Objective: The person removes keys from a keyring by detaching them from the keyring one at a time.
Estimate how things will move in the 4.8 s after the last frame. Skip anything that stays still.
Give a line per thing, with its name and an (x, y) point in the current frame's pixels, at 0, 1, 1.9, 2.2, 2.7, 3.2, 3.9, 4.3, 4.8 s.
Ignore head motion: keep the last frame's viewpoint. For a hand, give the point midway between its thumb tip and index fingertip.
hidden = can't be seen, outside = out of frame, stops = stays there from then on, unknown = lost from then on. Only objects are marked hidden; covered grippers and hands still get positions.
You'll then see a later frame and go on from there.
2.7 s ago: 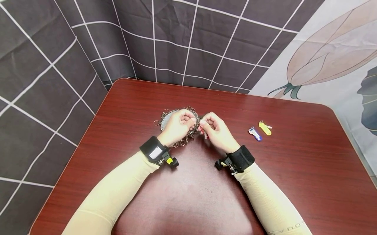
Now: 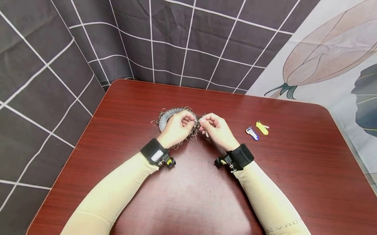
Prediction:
key with red tag: (205, 132) (205, 131) (204, 126) stops

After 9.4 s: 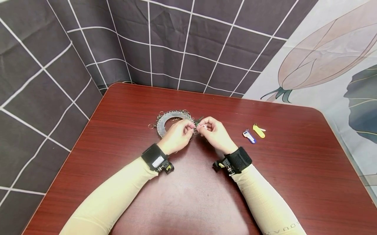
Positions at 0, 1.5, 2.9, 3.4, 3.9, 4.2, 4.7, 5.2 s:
key with red tag: (203, 128) (202, 128) (202, 129) (202, 129) (203, 134) (215, 134) (240, 134) (266, 145)
left hand: (195, 130) (195, 125) (194, 127) (195, 128) (195, 131) (191, 128) (185, 131) (185, 134)
right hand: (201, 128) (200, 128) (200, 128) (200, 129) (203, 129) (213, 123) (242, 129) (269, 139)

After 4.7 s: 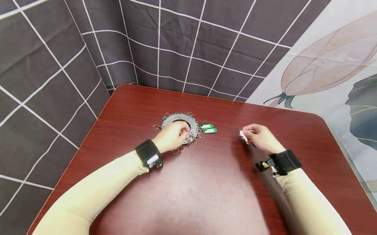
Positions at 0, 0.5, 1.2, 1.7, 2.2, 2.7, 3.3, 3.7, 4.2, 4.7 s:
key with red tag: (244, 136) (269, 147) (271, 149) stops
left hand: (190, 132) (190, 135) (189, 136) (203, 134) (201, 135) (201, 135) (203, 134) (205, 134) (207, 133) (206, 129)
right hand: (246, 132) (272, 143) (272, 140) (217, 132) (207, 133) (212, 136) (217, 135) (217, 132) (215, 130) (212, 130)

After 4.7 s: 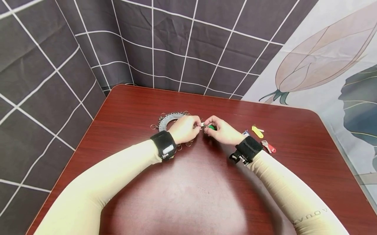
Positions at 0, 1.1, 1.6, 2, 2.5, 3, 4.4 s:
key with green tag: (210, 129) (206, 131) (205, 126) (204, 125) (208, 125) (208, 125) (200, 130)

